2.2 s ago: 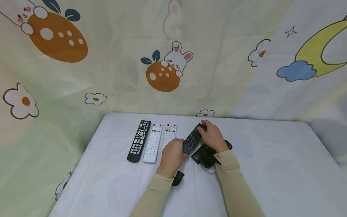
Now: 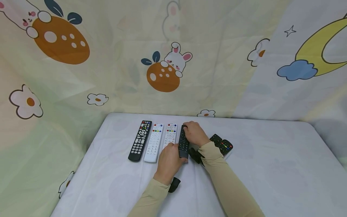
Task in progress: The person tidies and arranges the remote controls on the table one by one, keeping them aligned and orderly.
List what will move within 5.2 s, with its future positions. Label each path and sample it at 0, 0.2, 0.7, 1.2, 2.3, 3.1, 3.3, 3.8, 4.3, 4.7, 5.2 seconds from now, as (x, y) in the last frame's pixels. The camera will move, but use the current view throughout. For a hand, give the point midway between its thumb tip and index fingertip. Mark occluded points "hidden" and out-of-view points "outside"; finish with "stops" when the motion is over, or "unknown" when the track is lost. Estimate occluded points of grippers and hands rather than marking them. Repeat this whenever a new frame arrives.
slim black remote with green button: (211, 141) (211, 141) (211, 141) (211, 141) (211, 141) (211, 141) (211, 141) (211, 141) (207, 149) (208, 148) (207, 146)
left hand: (184, 155) (185, 156) (185, 156) (185, 156) (192, 153) (197, 154) (198, 155) stops
right hand: (185, 126) (184, 127) (183, 127) (184, 127) (204, 124) (214, 127) (215, 127) (217, 130) (217, 134) (216, 134) (214, 131)

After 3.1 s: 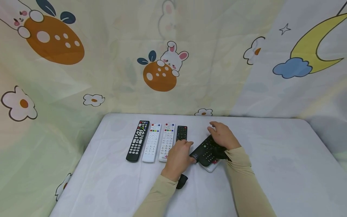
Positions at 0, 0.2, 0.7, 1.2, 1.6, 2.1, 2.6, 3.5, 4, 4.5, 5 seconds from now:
slim black remote with green button: (204, 148) (204, 148) (204, 148) (204, 148) (205, 147) (203, 145) (202, 144) (199, 144) (197, 144) (195, 143) (194, 142)
right hand: (211, 125) (213, 126) (215, 129) (215, 133) (214, 133) (211, 130) (209, 128) (203, 127) (197, 127) (193, 127) (193, 127)

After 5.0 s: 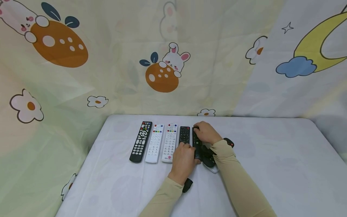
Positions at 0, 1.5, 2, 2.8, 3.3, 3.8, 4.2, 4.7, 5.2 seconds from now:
rounded black remote: (209, 158) (209, 158) (209, 158) (219, 153) (220, 152) (225, 152) (229, 150) (237, 148) (242, 146)
left hand: (199, 157) (205, 160) (208, 161) (209, 162) (210, 162) (215, 163) (222, 162) (231, 163) (240, 163)
right hand: (195, 127) (213, 127) (223, 131) (231, 138) (230, 140) (231, 138) (234, 134) (239, 131) (238, 129)

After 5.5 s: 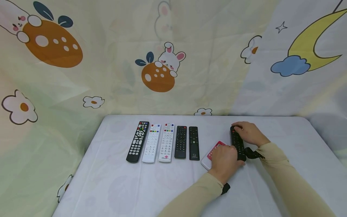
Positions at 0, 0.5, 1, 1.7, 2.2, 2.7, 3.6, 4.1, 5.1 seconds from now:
rounded black remote: (238, 144) (239, 142) (238, 142) (238, 142) (237, 143) (235, 131) stops
left hand: (241, 161) (244, 160) (244, 160) (243, 161) (238, 155) (223, 151) (209, 161) (208, 165) (209, 165)
right hand: (235, 126) (234, 125) (233, 125) (235, 125) (233, 126) (230, 130) (222, 138) (219, 141) (218, 143)

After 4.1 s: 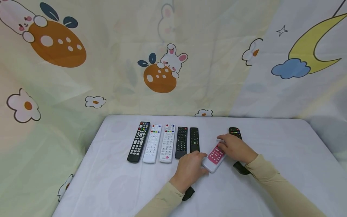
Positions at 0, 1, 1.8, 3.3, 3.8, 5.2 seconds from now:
white and pink remote: (215, 156) (217, 157) (217, 153) (218, 145) stops
left hand: (209, 166) (210, 166) (211, 164) (216, 156) (216, 156) (210, 149)
right hand: (220, 142) (218, 144) (219, 137) (213, 130) stops

